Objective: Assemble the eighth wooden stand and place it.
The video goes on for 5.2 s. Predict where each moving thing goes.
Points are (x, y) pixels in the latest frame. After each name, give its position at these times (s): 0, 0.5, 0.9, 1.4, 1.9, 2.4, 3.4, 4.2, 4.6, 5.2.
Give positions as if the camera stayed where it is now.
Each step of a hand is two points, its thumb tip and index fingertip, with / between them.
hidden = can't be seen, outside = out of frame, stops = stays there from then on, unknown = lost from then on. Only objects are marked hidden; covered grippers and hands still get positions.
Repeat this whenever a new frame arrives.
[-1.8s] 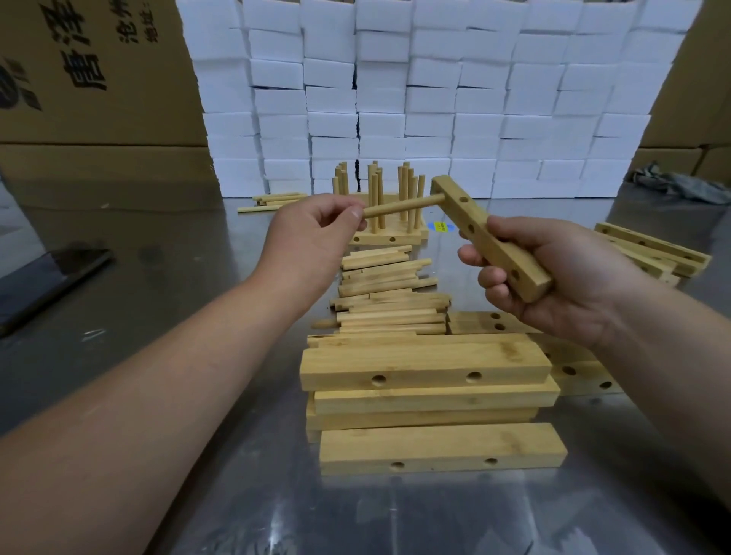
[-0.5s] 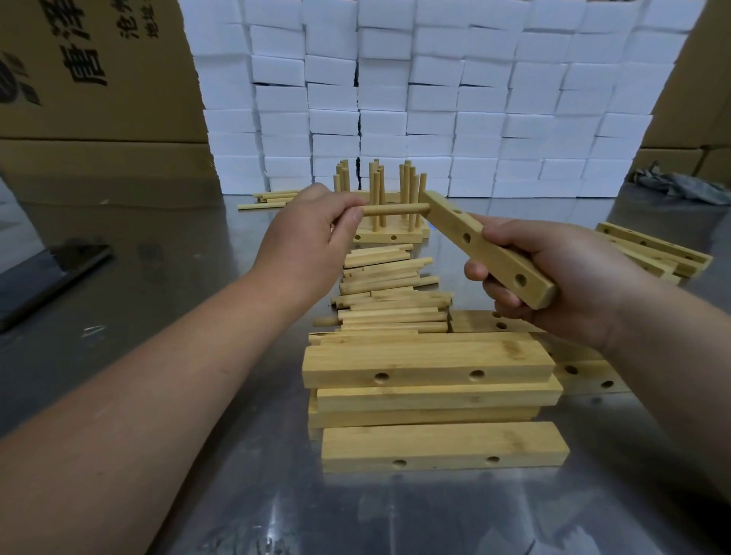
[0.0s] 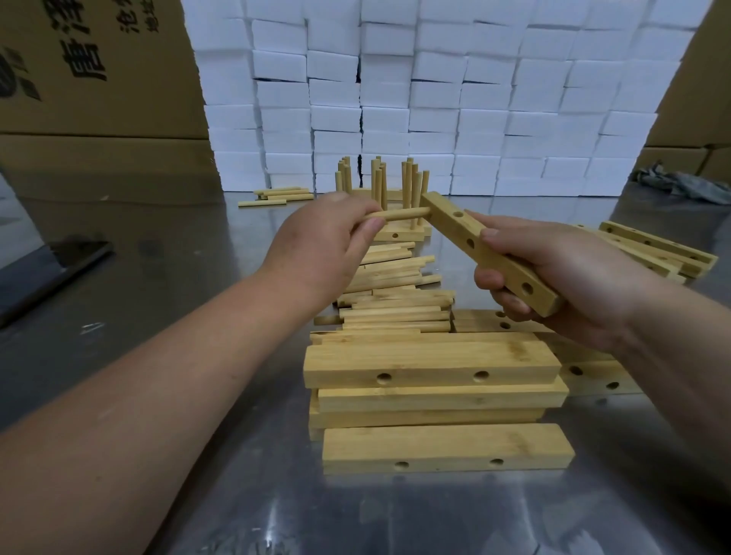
wooden bar with holes: (489, 253) (481, 264) (481, 251) (502, 242) (491, 242) (487, 243) (490, 235) (485, 233) (482, 240) (499, 230)
wooden dowel: (391, 214) (388, 227) (389, 212) (428, 192) (425, 184) (420, 187) (413, 178) (402, 179) (403, 188) (435, 175)
wooden dowel: hidden hidden hidden (382, 283) (383, 281) (382, 275) (435, 227) (436, 229) (429, 232) (438, 210)
left hand: (376, 209)/(380, 217) (376, 214)/(381, 245) (365, 183)/(379, 213) (367, 281)/(373, 270) (366, 272)/(367, 273) (368, 277)/(365, 281) (402, 224)/(427, 220) (415, 214)/(427, 250) (415, 218)/(426, 249) (386, 286)/(394, 287)
right hand: (475, 227)/(441, 212) (465, 242)/(435, 224) (469, 231)/(441, 210) (501, 229)/(494, 231) (491, 237)/(470, 224) (486, 239)/(468, 220) (487, 237)/(465, 226) (480, 212)/(449, 222) (487, 227)/(450, 227) (503, 220)/(485, 217)

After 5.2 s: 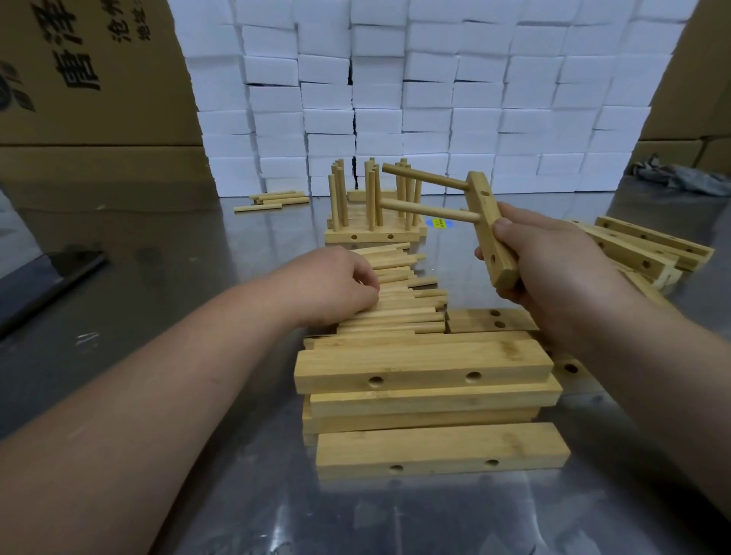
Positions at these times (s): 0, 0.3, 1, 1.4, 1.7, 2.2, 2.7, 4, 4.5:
wooden bar with holes: (491, 229) (493, 233) (490, 226) (493, 218) (493, 207) (494, 194) (498, 189) (385, 197) (370, 236)
wooden dowel: (425, 176) (425, 180) (427, 172) (423, 168) (423, 144) (419, 142) (423, 131) (427, 117) (404, 196)
wooden dowel: (429, 211) (431, 207) (426, 204) (427, 201) (428, 185) (425, 195) (428, 185) (360, 143) (359, 199)
wooden dowel: (380, 296) (380, 295) (433, 254) (447, 256) (451, 250) (447, 250) (452, 250) (296, 167) (310, 201)
left hand: (380, 288)/(389, 289) (383, 291)/(383, 284) (428, 252)/(436, 251) (439, 259)/(465, 240) (445, 250)/(473, 239) (455, 248)/(471, 250) (450, 233)/(467, 258) (324, 214)/(323, 201) (319, 234)/(311, 229)
right hand: (495, 219)/(476, 217) (498, 235)/(473, 216) (497, 233)/(466, 235) (501, 224)/(474, 232) (498, 196)/(476, 175) (498, 200)/(491, 164) (499, 201)/(488, 164) (535, 201)/(482, 214) (502, 212)/(467, 225)

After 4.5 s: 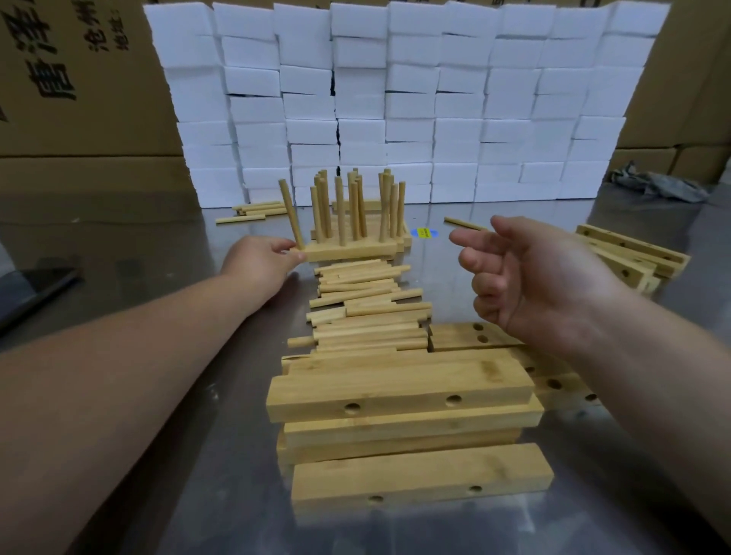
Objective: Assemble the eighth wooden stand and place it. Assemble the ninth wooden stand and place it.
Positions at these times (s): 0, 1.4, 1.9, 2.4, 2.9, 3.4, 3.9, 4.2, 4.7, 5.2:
wooden bar with holes: (400, 389) (400, 389) (400, 389) (397, 388) (395, 359) (438, 253) (435, 253) (432, 254) (429, 258) (427, 266)
wooden dowel: (384, 209) (398, 205) (391, 192) stops
wooden dowel: (340, 212) (357, 208) stops
wooden dowel: (291, 214) (316, 209) stops
wooden dowel: hidden hidden (353, 290) (355, 292) (352, 293) (309, 227) (339, 229) (338, 227) (330, 233) (339, 238)
left hand: (301, 246)/(293, 241) (322, 226)/(311, 235) (318, 263)/(325, 281) (332, 295)/(331, 278) (335, 296)/(333, 306) (280, 233)/(288, 240) (310, 234)/(329, 212) (306, 233)/(327, 210) (321, 235)/(337, 242) (310, 230)/(334, 256)
right hand: (482, 225)/(447, 239) (464, 227)/(436, 241) (423, 279)/(402, 277) (410, 430)/(353, 358) (390, 369)/(373, 364) (439, 232)/(422, 261) (439, 251)/(419, 242) (431, 248)/(413, 226) (425, 245)/(399, 240) (422, 252)/(393, 234)

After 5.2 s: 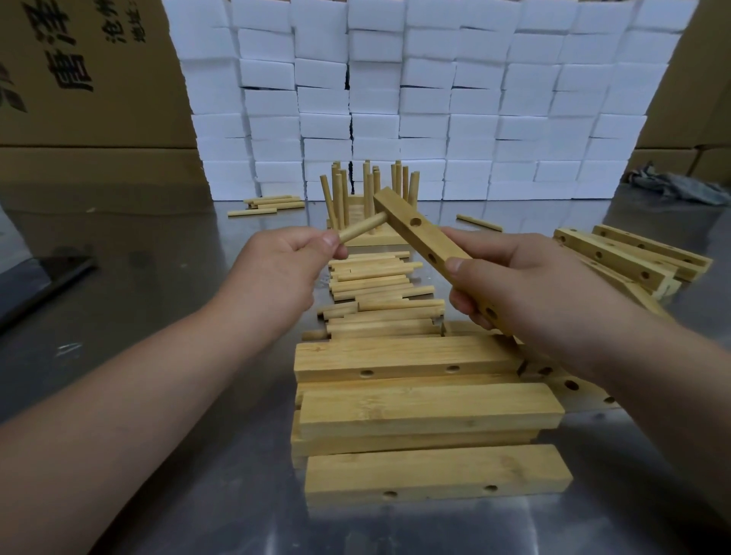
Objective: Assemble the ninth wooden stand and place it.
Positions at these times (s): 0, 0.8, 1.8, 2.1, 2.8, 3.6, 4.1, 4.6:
wooden bar with holes: (445, 261) (483, 246) (472, 235) (461, 238) (445, 240) (437, 240) (481, 207) (469, 223)
wooden dowel: (354, 231) (408, 175) (411, 167) (388, 169) (357, 190) (346, 181) (428, 134) (414, 154)
wooden dowel: (401, 303) (401, 303) (401, 237) (396, 232) (382, 238) (375, 243) (419, 184) (408, 198)
left hand: (326, 223)/(349, 250) (355, 279)/(380, 282) (351, 235)/(366, 235) (348, 232)/(362, 232) (354, 232)/(370, 219) (351, 221)/(371, 253) (331, 290)/(350, 295) (338, 305)/(336, 304)
right hand: (440, 247)/(412, 228) (487, 241)/(463, 244) (473, 263)/(456, 214) (465, 268)/(439, 222) (452, 273)/(419, 214) (444, 285)/(417, 214) (478, 239)/(479, 191) (468, 249)/(463, 202)

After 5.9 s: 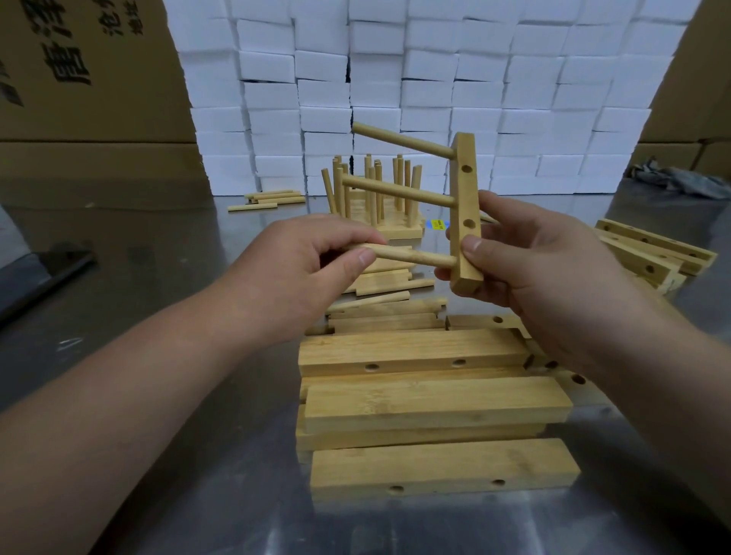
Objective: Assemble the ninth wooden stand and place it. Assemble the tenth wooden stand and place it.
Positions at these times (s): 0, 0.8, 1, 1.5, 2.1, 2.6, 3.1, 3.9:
wooden bar with holes: (465, 213) (460, 204) (487, 204) (455, 241) (380, 203) (379, 234) stops
wooden dowel: (403, 140) (388, 131) (428, 137) (546, 142) (414, 130) (418, 192) (419, 192) (422, 187)
wooden dowel: (397, 190) (389, 189) (427, 161) (417, 150) (357, 154) (377, 195) stops
wooden dowel: (403, 254) (402, 259) (430, 200) (326, 159) (299, 183) (329, 198) (334, 198) (338, 194)
left hand: (379, 249)/(408, 240) (387, 208)/(391, 271) (303, 170)/(345, 214) (358, 239)/(369, 210) (321, 222)/(318, 217) (329, 233)/(320, 229) (337, 232)/(325, 238) (321, 218)/(316, 220)
right hand: (457, 238)/(461, 176) (453, 240)/(449, 174) (488, 214)/(476, 193) (494, 230)/(452, 249) (498, 212)/(465, 230) (487, 218)/(459, 230) (486, 220)/(457, 232) (480, 221)/(453, 234)

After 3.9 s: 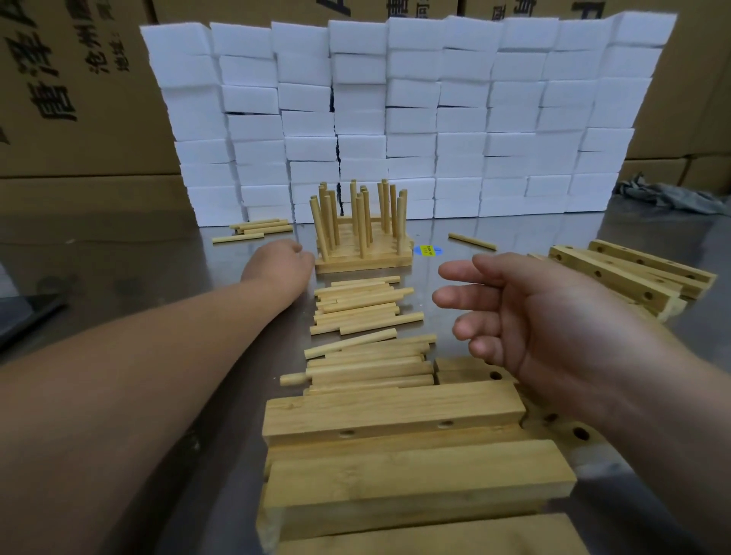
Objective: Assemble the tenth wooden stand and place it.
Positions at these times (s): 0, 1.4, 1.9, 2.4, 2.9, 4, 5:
wooden bar with holes: (393, 411) (429, 277) (464, 278) (450, 295) (447, 298) (441, 302) (466, 273)
wooden dowel: (349, 342) (344, 319) (342, 264) (331, 266) (329, 261) (333, 267) (366, 229)
left hand: (305, 249)/(301, 251) (318, 318)/(321, 322) (296, 276)/(300, 274) (301, 274)/(303, 274) (301, 265)/(318, 245) (311, 276)/(331, 270) (298, 273)/(323, 286)
right hand: (464, 258)/(435, 273) (439, 259)/(419, 315) (466, 260)/(439, 275) (445, 276)/(419, 256) (440, 279)/(410, 251) (430, 283)/(401, 256) (458, 255)/(435, 232)

